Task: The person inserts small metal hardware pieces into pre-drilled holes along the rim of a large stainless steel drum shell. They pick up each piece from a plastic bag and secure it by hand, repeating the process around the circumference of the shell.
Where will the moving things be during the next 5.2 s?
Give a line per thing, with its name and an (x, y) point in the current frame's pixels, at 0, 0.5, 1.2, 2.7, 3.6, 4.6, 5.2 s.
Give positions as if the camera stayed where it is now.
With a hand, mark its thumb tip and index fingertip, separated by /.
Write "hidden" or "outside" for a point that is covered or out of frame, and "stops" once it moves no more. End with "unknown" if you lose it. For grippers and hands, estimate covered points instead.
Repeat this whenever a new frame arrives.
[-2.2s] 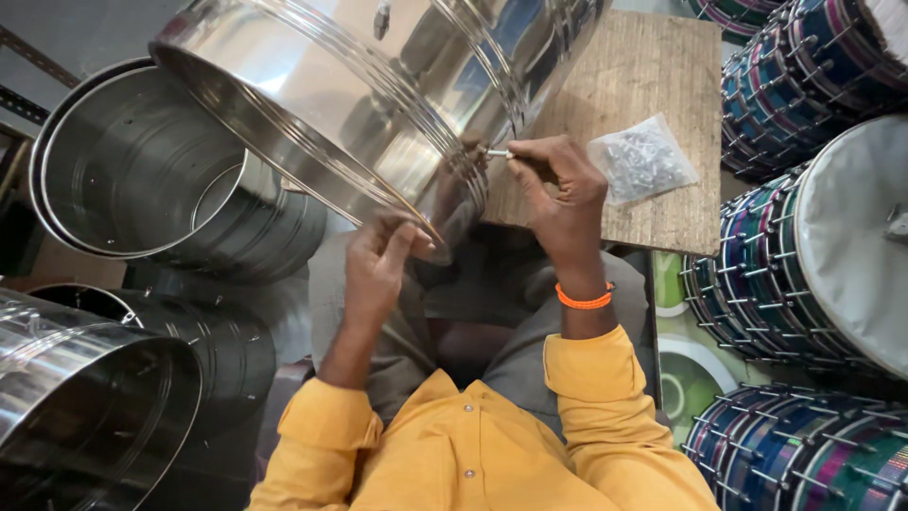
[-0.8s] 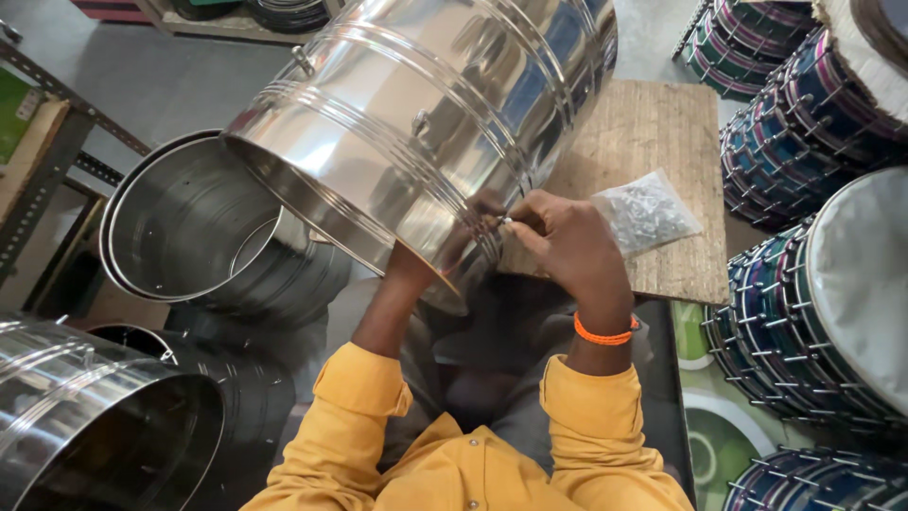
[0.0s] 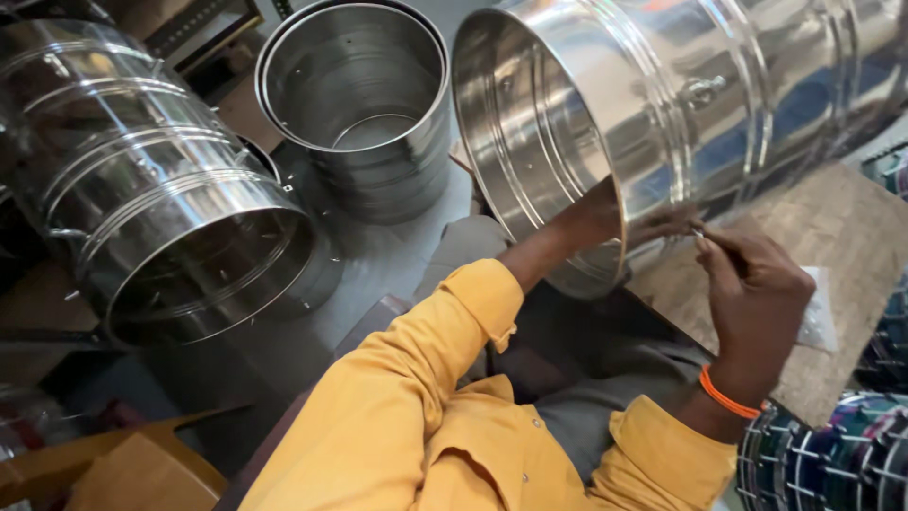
large stainless steel drum shell: (667, 121) (677, 116) (653, 121) (655, 122) (648, 124) (641, 125) (635, 127)
small metal lug post: (699, 237) (709, 246) (703, 254) (701, 256) (695, 259) (689, 254) (689, 253)
left hand: (682, 233)/(689, 204) (678, 241)/(688, 204) (658, 240)/(678, 223) (666, 251)/(682, 240) (662, 242)/(674, 231) (672, 251)/(674, 241) (642, 256)/(665, 249)
right hand: (708, 241)/(712, 233) (719, 251)/(722, 247) (712, 260)/(716, 253) (700, 263)/(714, 250) (701, 259)/(687, 283) (693, 256)/(680, 275) (692, 255)/(682, 278)

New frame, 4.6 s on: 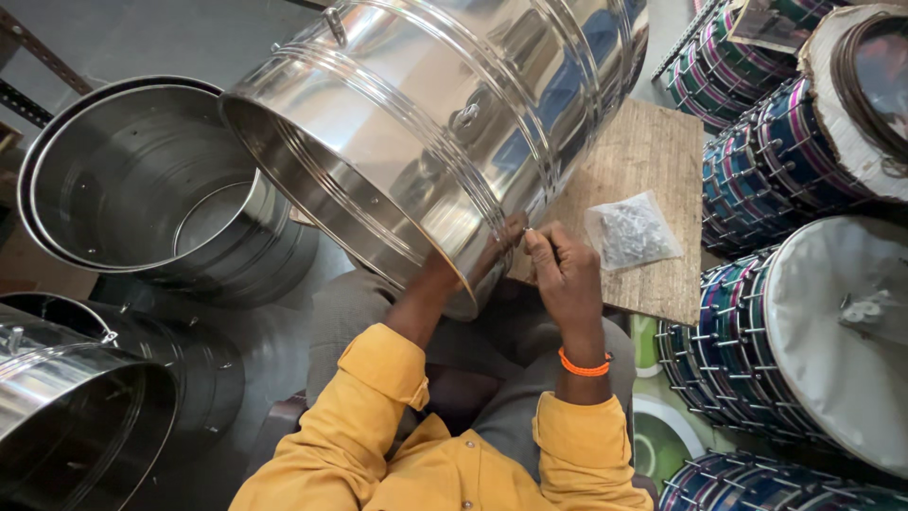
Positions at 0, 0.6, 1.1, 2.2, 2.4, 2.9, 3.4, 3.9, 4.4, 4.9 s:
large stainless steel drum shell: (440, 131) (439, 131) (442, 132) (437, 130) (436, 133) (441, 133) (408, 128) (383, 135) (386, 128) (390, 131)
left hand: (519, 230)/(520, 217) (501, 241)/(519, 224) (513, 238)/(520, 218) (517, 222)/(512, 223) (517, 220)/(513, 215) (505, 228)/(523, 217) (494, 234)/(502, 218) (487, 242)/(484, 222) (490, 224)/(496, 218) (490, 233)/(498, 218)
right hand: (531, 232)/(531, 251) (529, 232)/(533, 254) (532, 234)/(534, 251) (533, 228)/(527, 252) (528, 229)/(528, 248) (539, 226)/(542, 221) (519, 227)/(511, 252) (481, 249)/(501, 237) (481, 235)/(499, 230) (483, 241)/(497, 230)

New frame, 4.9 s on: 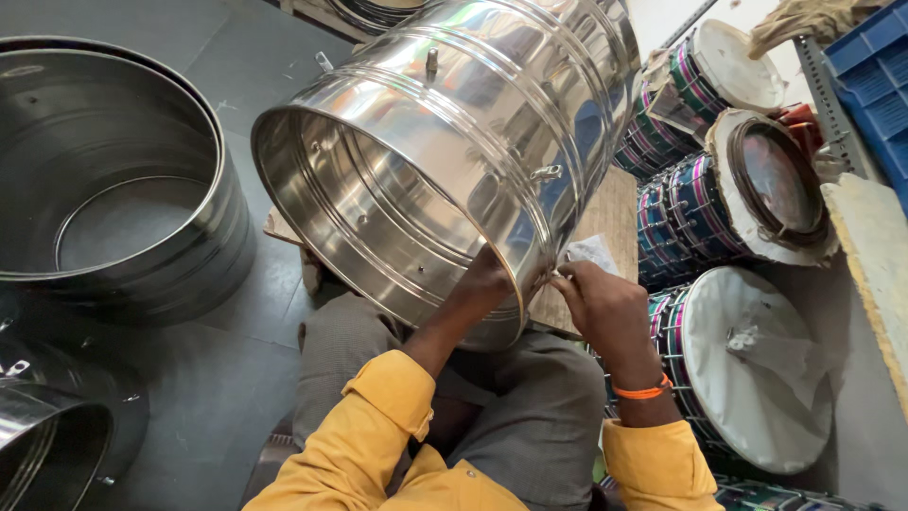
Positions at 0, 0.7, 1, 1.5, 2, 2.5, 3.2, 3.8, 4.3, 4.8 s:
large stainless steel drum shell: (451, 165) (455, 165) (447, 161) (446, 155) (441, 162) (388, 148) (427, 185) (410, 184) (496, 177) (507, 179)
small metal lug post: (555, 274) (555, 280) (554, 273) (552, 265) (561, 239) (609, 172) stops
left hand: (540, 271)/(545, 258) (537, 275)/(541, 256) (534, 265)/(538, 257) (531, 263)/(536, 232) (528, 257)/(542, 241) (490, 262)/(482, 249) (536, 279)/(540, 256) (531, 274)/(529, 270) (521, 274)/(512, 262) (527, 304)/(528, 244)
right hand: (553, 281)/(566, 272) (564, 269)/(547, 296) (554, 279)/(566, 272) (558, 269)/(562, 270) (566, 236)/(572, 253) (519, 301)/(515, 282) (530, 284)/(560, 293) (529, 295)/(552, 308) (527, 282)/(552, 280) (567, 281)/(566, 270)

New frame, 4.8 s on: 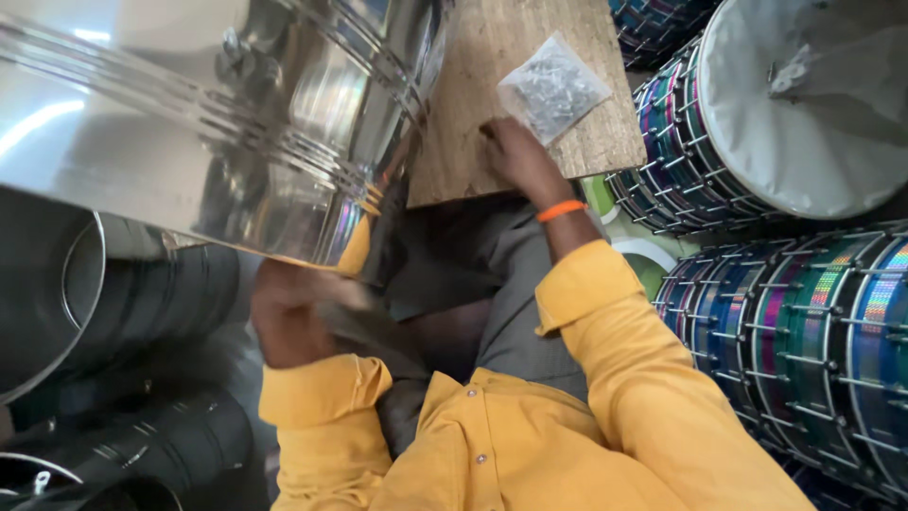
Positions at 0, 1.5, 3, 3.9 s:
large stainless steel drum shell: (220, 106) (182, 97) (227, 57) (211, 73)
small metal lug post: hidden (521, 87) (387, 213) (389, 214)
left hand: (369, 240)/(334, 163) (389, 230)/(368, 200) (378, 230)/(373, 209) (376, 233)/(370, 216)
right hand: (490, 141)/(486, 127) (519, 92)/(518, 74) (395, 215)/(399, 202) (400, 207)/(397, 194)

